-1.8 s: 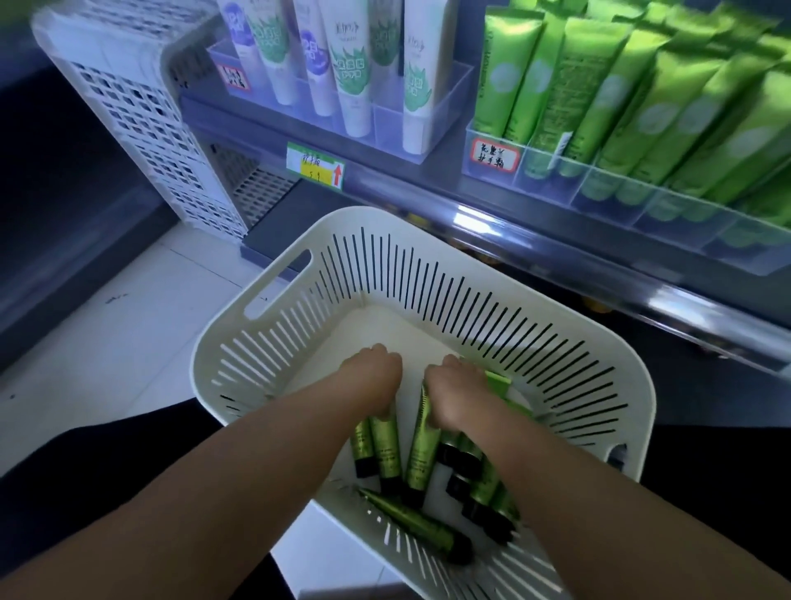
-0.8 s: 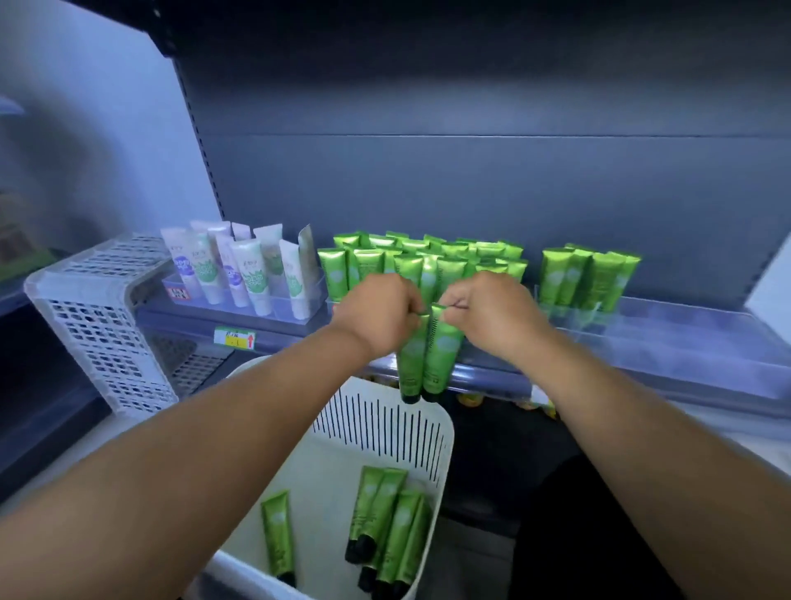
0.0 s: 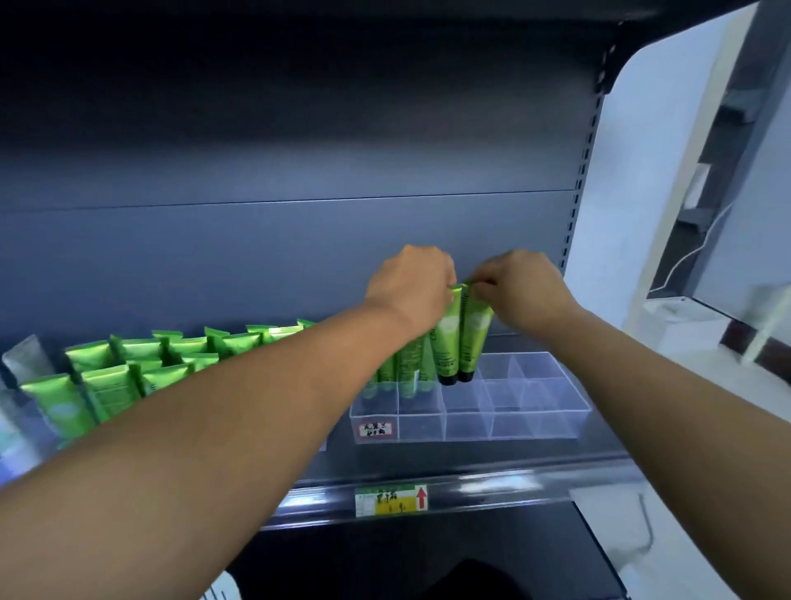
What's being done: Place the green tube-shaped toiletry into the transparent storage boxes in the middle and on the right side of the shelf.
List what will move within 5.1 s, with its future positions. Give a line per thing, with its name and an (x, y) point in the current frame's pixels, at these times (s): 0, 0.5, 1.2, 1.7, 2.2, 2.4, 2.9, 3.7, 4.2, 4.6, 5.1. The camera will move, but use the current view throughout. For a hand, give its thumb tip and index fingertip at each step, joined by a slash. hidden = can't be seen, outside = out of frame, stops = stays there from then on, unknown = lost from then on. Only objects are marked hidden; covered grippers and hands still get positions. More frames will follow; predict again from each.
green tube with black cap: (446, 336) (453, 343) (450, 358) stops
green tube with black cap: (475, 332) (474, 340) (470, 355) stops
left hand: (443, 288)/(447, 291) (450, 304)/(458, 302) (428, 316)/(427, 286) (249, 434)/(237, 348) outside/(12, 559) outside outside outside outside outside outside
right hand: (477, 280)/(470, 286) (474, 294)/(473, 306) (447, 302)/(452, 266) (254, 419)/(274, 351) outside/(62, 544) outside outside outside outside outside outside

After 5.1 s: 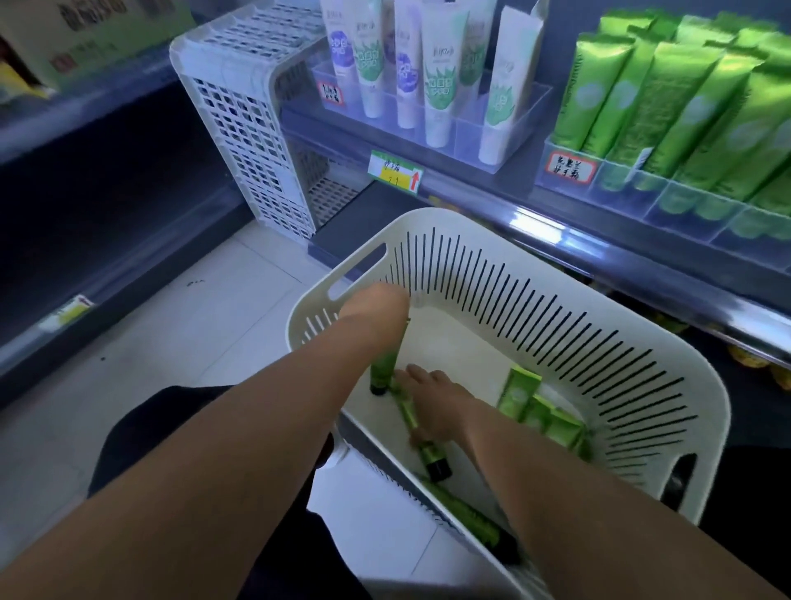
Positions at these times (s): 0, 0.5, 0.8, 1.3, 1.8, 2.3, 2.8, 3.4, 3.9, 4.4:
green tube with black cap: (384, 362) (382, 363) (383, 364) (398, 352) (613, 325) hidden hidden outside outside hidden
green tube with black cap: (420, 433) (431, 439) (456, 412) (452, 385) (612, 299) outside hidden outside outside outside
left hand: (379, 334)/(392, 317) (379, 332)/(389, 321) (378, 339)/(390, 325) (396, 329)/(408, 316) (570, 234)/(581, 229) outside unknown
right hand: (413, 441)/(395, 368) (426, 446)/(400, 383) (452, 408)/(444, 350) (448, 353)/(436, 327) (627, 236)/(618, 241) outside unknown

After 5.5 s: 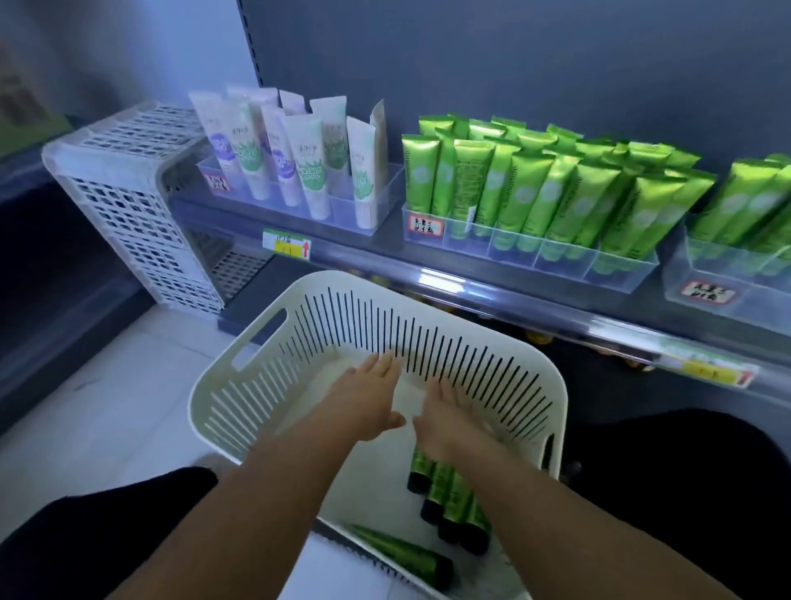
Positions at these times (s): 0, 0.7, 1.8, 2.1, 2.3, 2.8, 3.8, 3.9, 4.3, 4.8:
green tube with black cap: (423, 464) hidden (399, 441) (436, 380) (497, 335) outside (764, 234) (757, 233) stops
green tube with black cap: (457, 501) hidden (446, 470) (468, 392) (546, 343) outside outside stops
left hand: (406, 413)/(400, 348) (366, 446)/(376, 378) (403, 392)/(404, 389) (435, 336)/(440, 341) (492, 285)/(489, 301) outside outside outside (626, 238)/(622, 139) (413, 373)/(395, 304)
right hand: (418, 417)/(436, 372) (357, 434)/(386, 380) (439, 415)/(442, 420) (467, 345)/(461, 347) (538, 282)/(530, 279) outside outside outside (656, 235)/(692, 146) (406, 378)/(432, 322)

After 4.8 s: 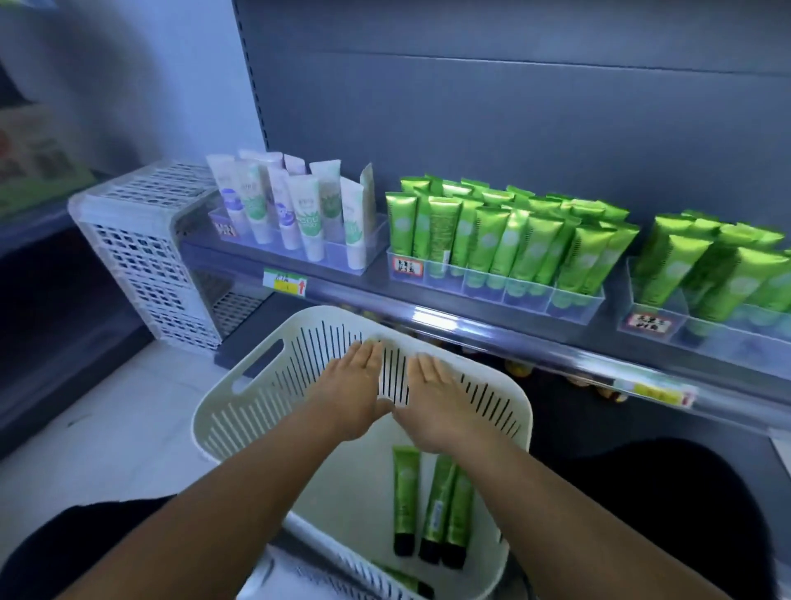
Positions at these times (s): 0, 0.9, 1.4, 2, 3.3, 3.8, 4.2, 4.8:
green tube with black cap: (439, 507) (439, 507) (439, 507) (378, 497) (530, 315) (774, 276) outside (770, 310)
green tube with black cap: (460, 513) (410, 485) (386, 471) (396, 469) (606, 316) outside outside outside
left hand: (395, 395)/(380, 333) (349, 463)/(361, 403) (359, 478)/(359, 427) (369, 479)/(362, 431) (536, 272)/(536, 278) outside outside outside
right hand: (389, 399)/(413, 350) (354, 452)/(390, 413) (382, 483)/(367, 417) (398, 484)/(369, 423) (597, 258)/(583, 254) outside outside outside

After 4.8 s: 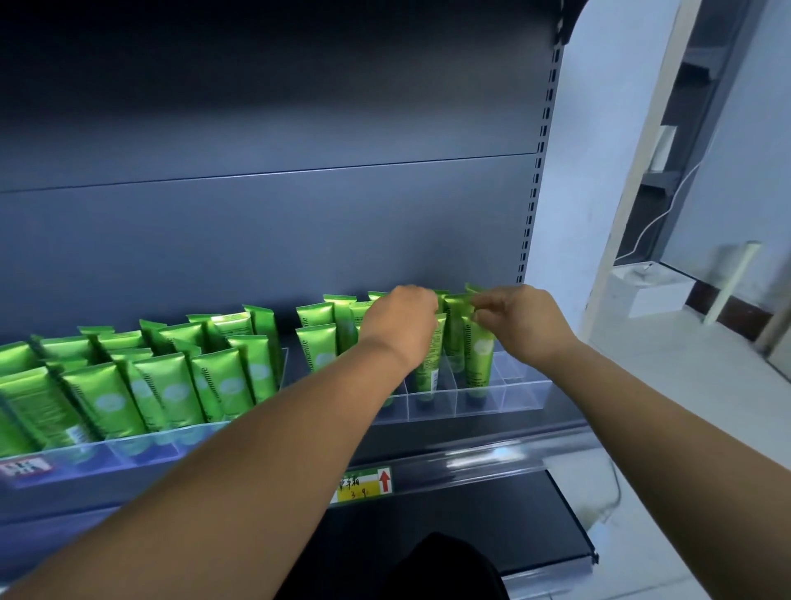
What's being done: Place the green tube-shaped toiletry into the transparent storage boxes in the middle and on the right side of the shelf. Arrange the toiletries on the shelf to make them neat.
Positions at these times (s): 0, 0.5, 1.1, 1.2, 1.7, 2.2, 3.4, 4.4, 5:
green tube with black cap: (429, 359) (418, 334) stops
left hand: (416, 316)/(418, 324) (273, 381)/(242, 304) outside outside outside outside outside outside outside
right hand: (476, 312)/(470, 308) (292, 373)/(308, 286) outside outside outside outside outside outside outside

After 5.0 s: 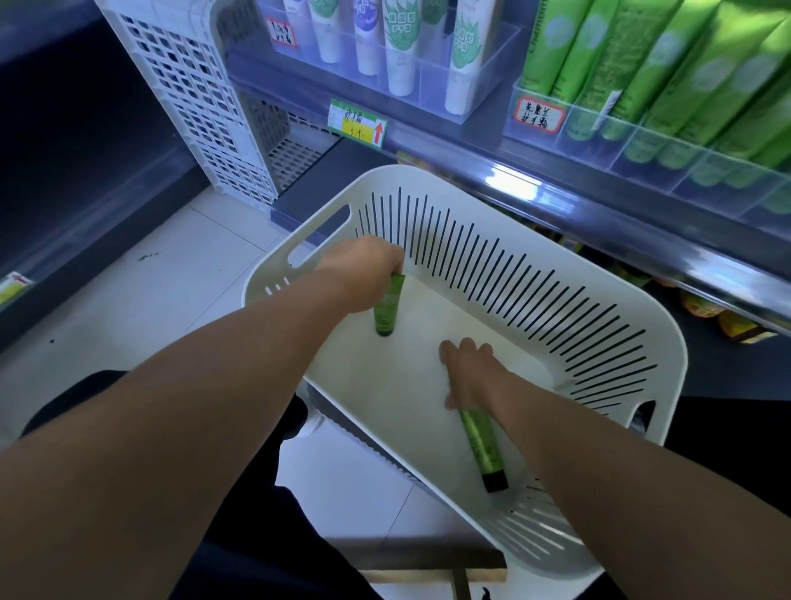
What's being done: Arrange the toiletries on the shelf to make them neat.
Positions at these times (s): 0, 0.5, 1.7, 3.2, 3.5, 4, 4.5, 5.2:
green tube with black cap: (388, 303) (420, 307) outside outside outside outside outside outside
green tube with black cap: (480, 439) (492, 400) outside outside outside outside outside outside
left hand: (378, 275)/(391, 273) (417, 268)/(426, 270) outside outside outside outside outside outside
right hand: (452, 403)/(448, 360) (475, 347)/(480, 348) outside outside outside outside outside outside

